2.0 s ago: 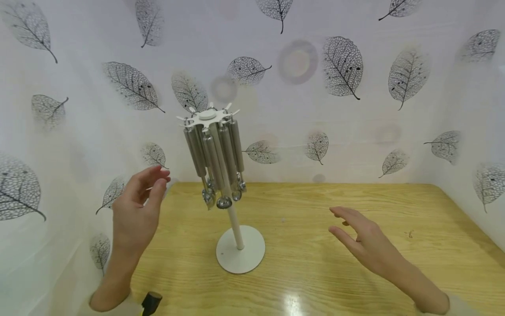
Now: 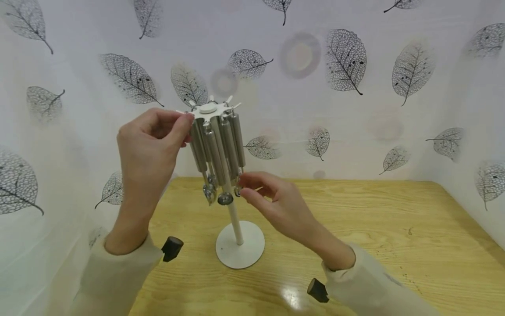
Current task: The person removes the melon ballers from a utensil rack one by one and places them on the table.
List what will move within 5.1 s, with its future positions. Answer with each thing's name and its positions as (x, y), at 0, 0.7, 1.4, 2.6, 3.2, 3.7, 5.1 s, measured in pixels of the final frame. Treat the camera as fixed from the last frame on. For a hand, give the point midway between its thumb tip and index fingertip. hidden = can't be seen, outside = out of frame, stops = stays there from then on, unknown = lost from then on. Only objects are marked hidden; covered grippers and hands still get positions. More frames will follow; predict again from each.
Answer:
steel melon baller with round scoop: (217, 164) (215, 167) (214, 177) (288, 177) (309, 187) (310, 203) (278, 221)
right hand: (238, 187) (217, 174) (208, 177) (282, 175) (305, 181) (305, 197) (276, 213)

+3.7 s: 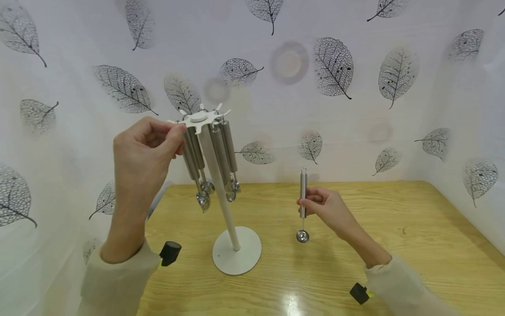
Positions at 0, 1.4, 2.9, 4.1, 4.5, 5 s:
steel melon baller with round scoop: (303, 205) (273, 225) (271, 231) (268, 234) stops
right hand: (299, 200) (271, 217) (271, 223) (272, 214) (264, 192) (254, 171)

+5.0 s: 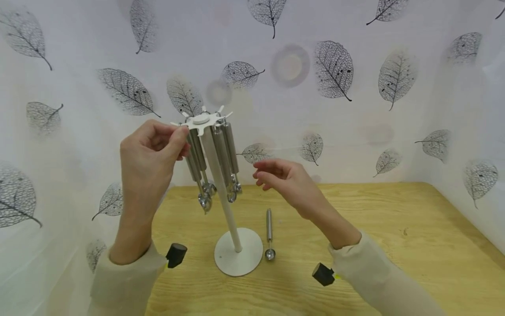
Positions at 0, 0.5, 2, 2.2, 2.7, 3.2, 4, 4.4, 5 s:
steel melon baller with oval scoop: (224, 163) (224, 163) (231, 174) (236, 172) (264, 170) (290, 180) (301, 195) (300, 204) (291, 222)
right hand: (256, 172) (243, 165) (224, 163) (229, 162) (259, 159) (285, 170) (297, 185) (295, 194) (288, 211)

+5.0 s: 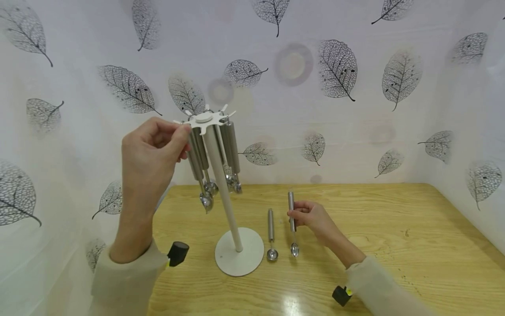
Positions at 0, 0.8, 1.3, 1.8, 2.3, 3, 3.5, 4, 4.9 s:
steel melon baller with oval scoop: (293, 222) (286, 228) (285, 230) (284, 231) stops
right hand: (289, 211) (283, 216) (283, 219) (282, 220) (283, 221) (286, 220) (279, 197) (259, 174) (236, 164)

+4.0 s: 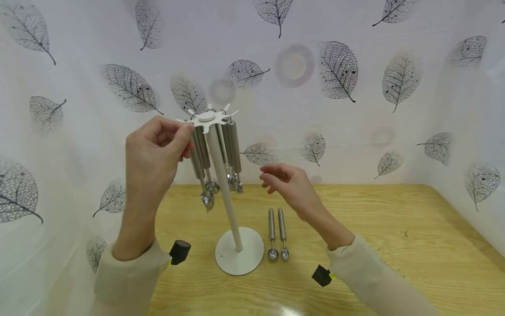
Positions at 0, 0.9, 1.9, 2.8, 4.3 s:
steel melon baller with round scoop: (234, 157) (234, 157) (231, 165) (247, 165) (319, 186)
right hand: (261, 174) (238, 163) (230, 160) (244, 161) (315, 175)

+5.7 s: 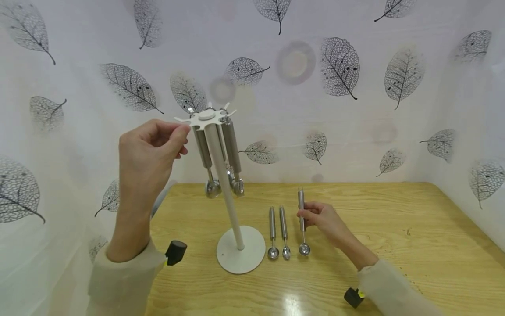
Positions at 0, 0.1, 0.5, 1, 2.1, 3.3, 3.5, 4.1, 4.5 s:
steel melon baller with round scoop: (302, 221) (301, 223) (298, 226) (298, 228) (295, 229) stops
right hand: (299, 211) (298, 211) (295, 214) (295, 216) (293, 220) (289, 205) (283, 197) (269, 182) (253, 165)

